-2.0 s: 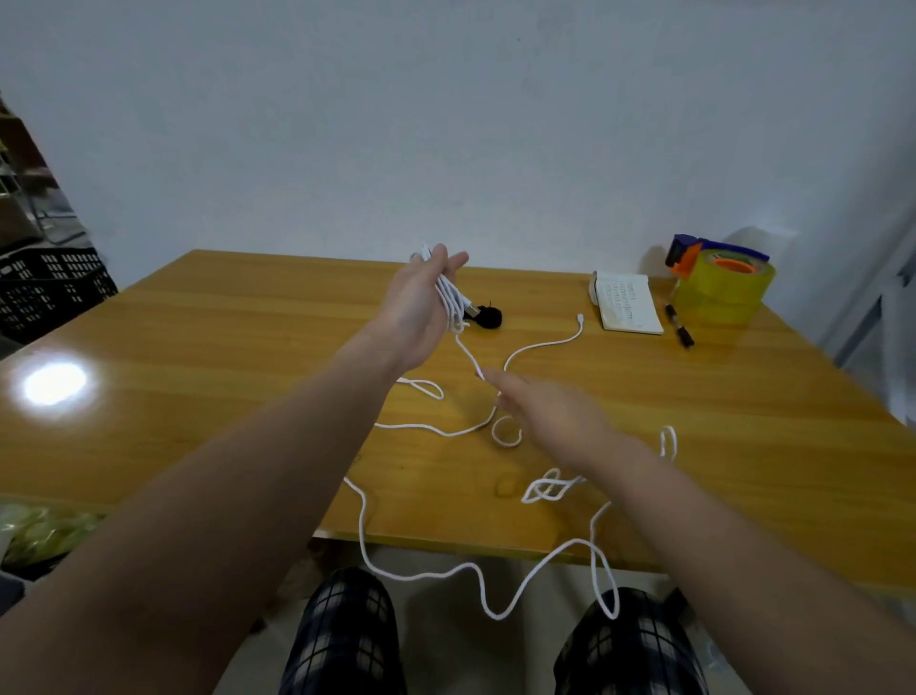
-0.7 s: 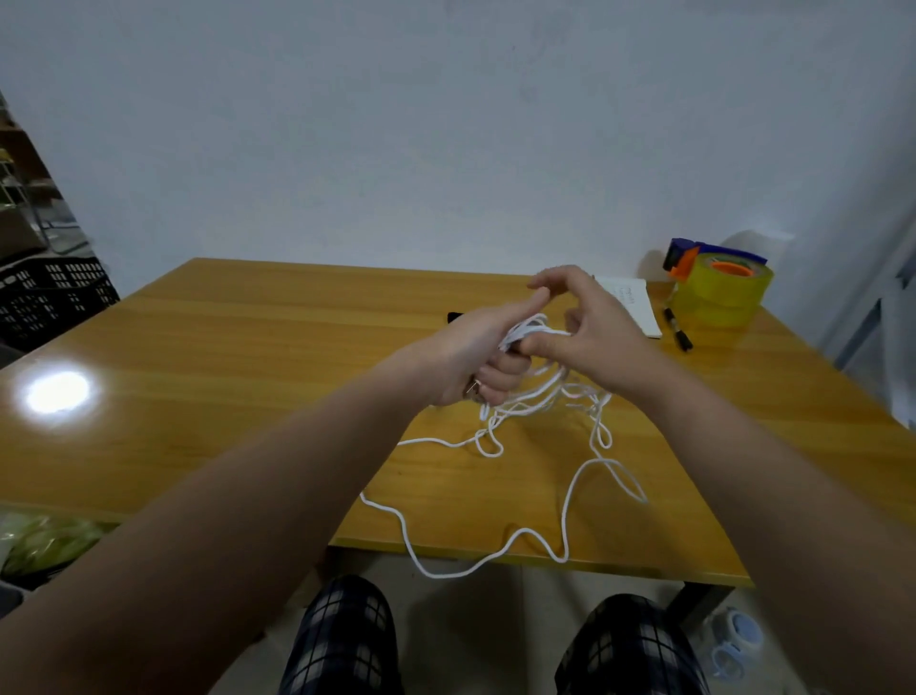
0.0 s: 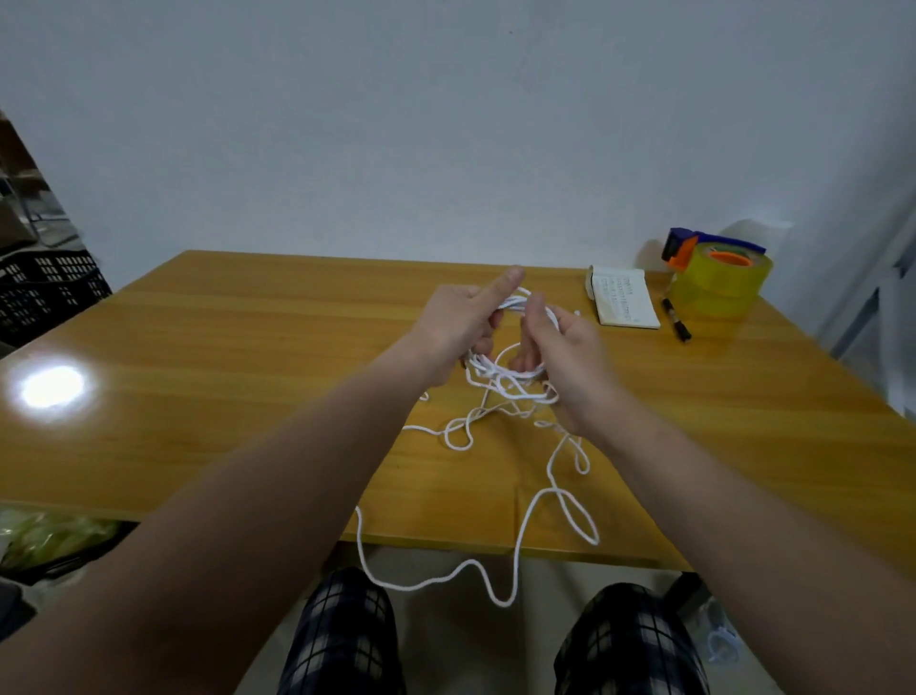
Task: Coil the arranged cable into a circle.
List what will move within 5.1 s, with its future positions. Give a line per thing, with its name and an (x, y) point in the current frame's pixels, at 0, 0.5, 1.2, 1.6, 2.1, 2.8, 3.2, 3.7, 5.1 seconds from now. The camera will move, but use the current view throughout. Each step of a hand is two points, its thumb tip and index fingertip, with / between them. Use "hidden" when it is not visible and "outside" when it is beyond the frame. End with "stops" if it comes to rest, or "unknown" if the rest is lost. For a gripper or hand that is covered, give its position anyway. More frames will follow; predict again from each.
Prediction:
white USB cable: (508, 378) (514, 389) (505, 387) (464, 362) (476, 326) (454, 345) (471, 303) (478, 313) (430, 298)
left hand: (516, 268)/(493, 318) (522, 295)/(501, 334) (500, 329)/(508, 353) (474, 299)/(451, 332) (448, 256)/(435, 284) (430, 299)/(426, 321) (434, 260)/(438, 276) (456, 263)/(485, 267) (430, 238)/(435, 246)
right hand: (525, 292)/(512, 336) (527, 290)/(528, 356) (505, 318)/(538, 349) (523, 330)/(539, 340) (508, 367)/(546, 370) (543, 296)/(542, 304) (568, 355)/(544, 340) (493, 395)/(491, 381) (491, 394)/(467, 361)

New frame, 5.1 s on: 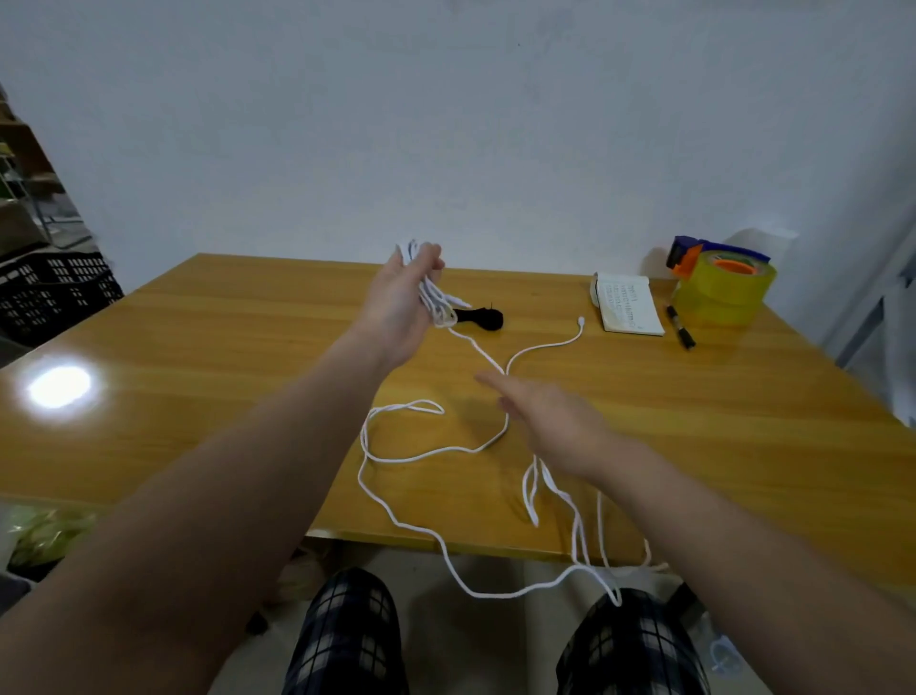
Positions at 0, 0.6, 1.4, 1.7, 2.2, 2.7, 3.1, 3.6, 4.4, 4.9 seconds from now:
white USB cable: (438, 304) (490, 294) (479, 310) (457, 326) (486, 364) (449, 297) (491, 314) (510, 353) (467, 301) (485, 326)
left hand: (438, 246)/(444, 253) (506, 310)/(512, 305) (518, 307)/(492, 338) (481, 317)/(456, 349) (425, 329)/(410, 359) (448, 248)/(439, 287) (494, 249)/(453, 294) (540, 289)/(548, 325) (455, 244)/(472, 257) (510, 272)/(510, 293)
right hand: (497, 398)/(473, 365) (487, 342)/(472, 345) (547, 362)/(555, 352) (524, 342)/(535, 330) (554, 288)/(572, 339) (525, 416)/(551, 338) (513, 326)/(503, 301) (582, 300)/(577, 355) (510, 393)/(508, 372) (500, 350)/(490, 357)

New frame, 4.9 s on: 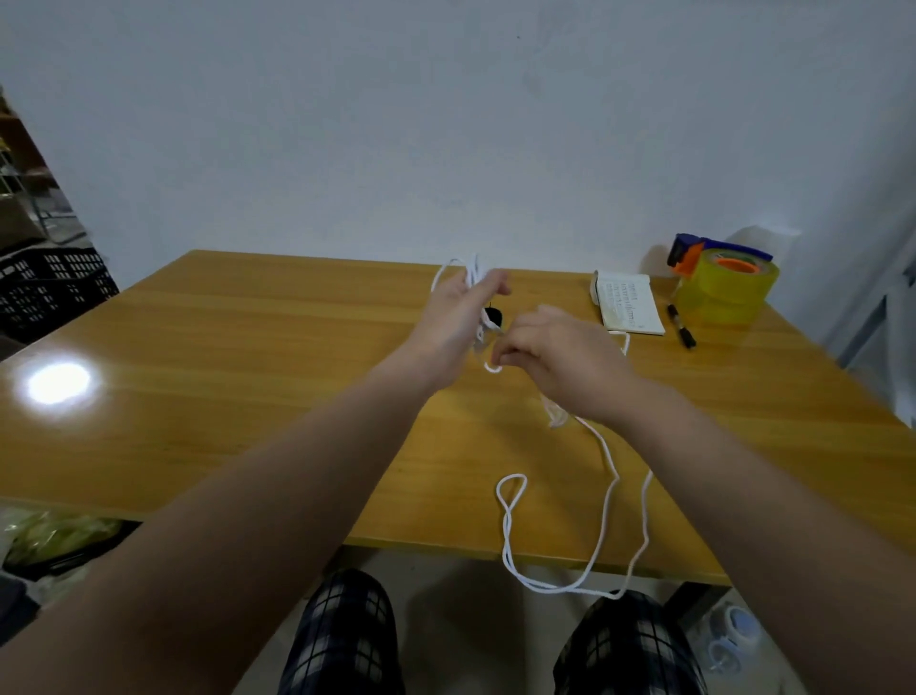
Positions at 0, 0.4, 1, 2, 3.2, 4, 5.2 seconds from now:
white USB cable: (482, 327) (497, 371) (444, 300) (496, 322) (482, 306) (435, 283) (504, 389)
left hand: (508, 271)/(508, 293) (530, 330)/(518, 356) (463, 296)/(439, 315) (509, 283)/(493, 315) (481, 245)/(507, 277) (454, 276)/(467, 294) (516, 304)/(494, 352)
right hand: (498, 351)/(488, 358) (518, 342)/(548, 325) (530, 359)/(530, 352) (497, 327)/(527, 372) (506, 347)/(519, 360) (478, 350)/(491, 366) (489, 357)/(484, 359)

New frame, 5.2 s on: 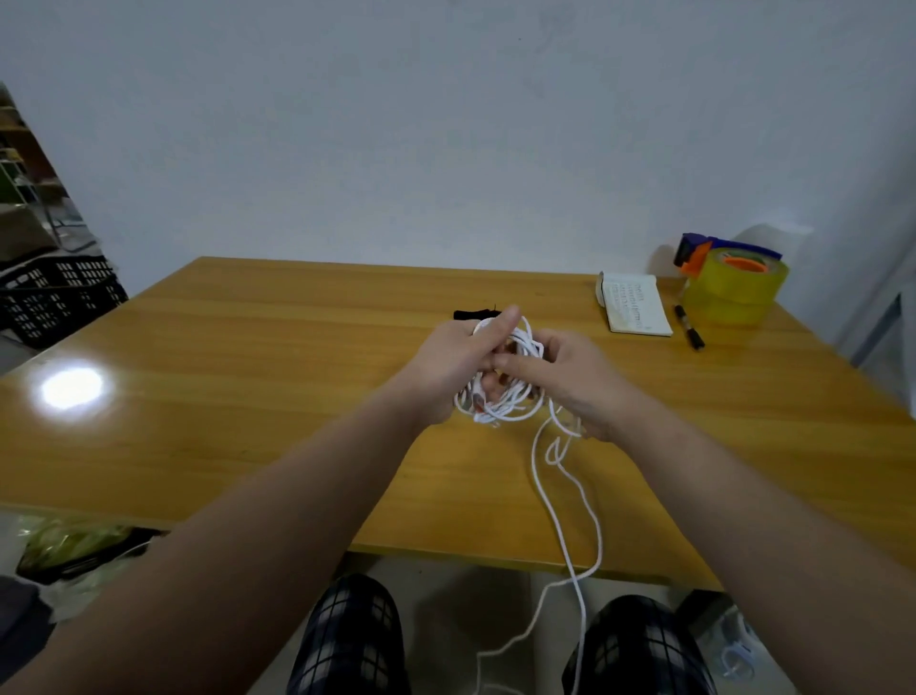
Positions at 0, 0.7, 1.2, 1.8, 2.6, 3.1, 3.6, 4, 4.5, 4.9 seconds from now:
white USB cable: (508, 394) (511, 407) (481, 387) (445, 380) (456, 355) (459, 350) (431, 377) (366, 317) (476, 332) (475, 338)
left hand: (519, 308)/(497, 356) (535, 324)/(510, 382) (503, 341)/(508, 359) (462, 323)/(437, 356) (462, 295)/(438, 334) (469, 289)/(443, 327) (442, 327)/(420, 357) (349, 261)/(355, 300) (468, 253)/(448, 305) (468, 267)/(456, 302)
right hand: (492, 362)/(488, 364) (506, 375)/(496, 364) (505, 346)/(523, 337) (505, 363)/(512, 353) (484, 353)/(481, 352) (478, 365)/(486, 362) (521, 300)/(533, 328) (584, 423)/(596, 418) (490, 301)/(487, 313) (554, 304)/(573, 337)

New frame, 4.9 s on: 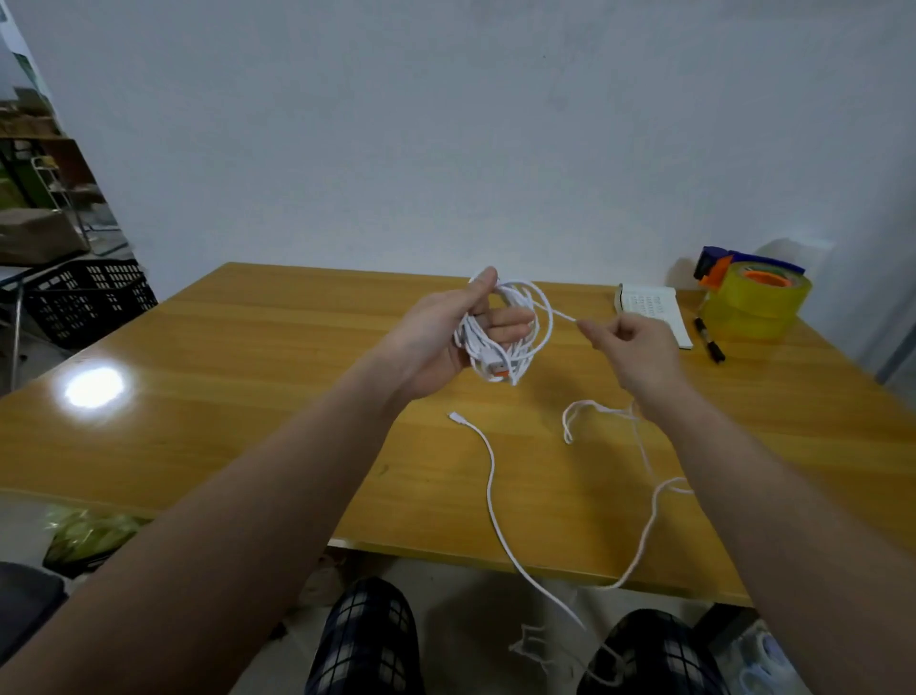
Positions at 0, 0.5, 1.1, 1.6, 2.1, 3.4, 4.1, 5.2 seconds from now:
white USB cable: (501, 347) (451, 303) (492, 368) (506, 343) (497, 387) (504, 358) (473, 333) (430, 329)
left hand: (497, 278)/(486, 311) (437, 276)/(443, 282) (524, 289)/(526, 351) (508, 292)/(521, 339) (548, 345)/(510, 371) (509, 286)/(507, 315) (473, 291)/(482, 299) (408, 287)/(416, 296)
right hand: (578, 315)/(596, 348) (554, 399)/(533, 374) (510, 345)/(502, 349) (513, 386)/(526, 400) (541, 355)/(561, 348) (540, 327)/(576, 358) (473, 405)/(493, 379) (509, 412)/(498, 402)

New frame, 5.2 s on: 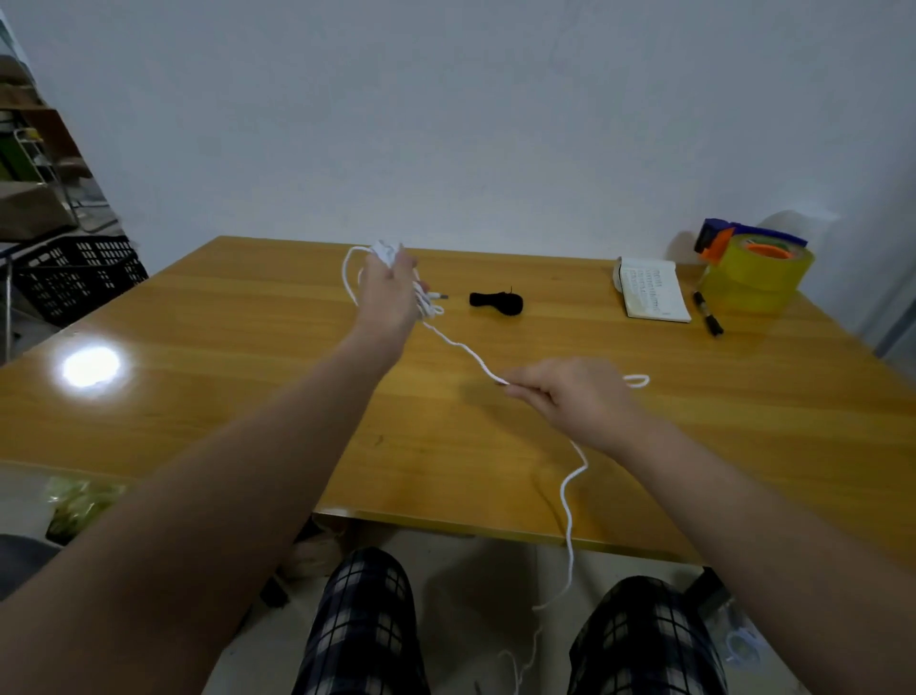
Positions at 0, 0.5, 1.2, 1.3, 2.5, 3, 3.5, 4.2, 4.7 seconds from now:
white USB cable: (424, 298) (495, 338) (492, 343) (486, 343) (478, 352) (500, 337) (426, 286) (471, 318) (483, 360)
left hand: (401, 255)/(410, 265) (512, 310)/(517, 318) (525, 291)/(512, 320) (504, 285)/(485, 315) (486, 297)/(456, 326) (497, 274)/(466, 304) (396, 249)/(396, 270) (475, 271)/(485, 293) (502, 282)/(530, 352)
right hand: (504, 382)/(493, 372) (504, 333)/(491, 344) (566, 315)/(568, 323) (566, 315)/(553, 327) (490, 377)/(495, 356) (529, 341)/(552, 374) (537, 341)/(550, 352) (544, 374)/(491, 347) (490, 344)/(500, 332)

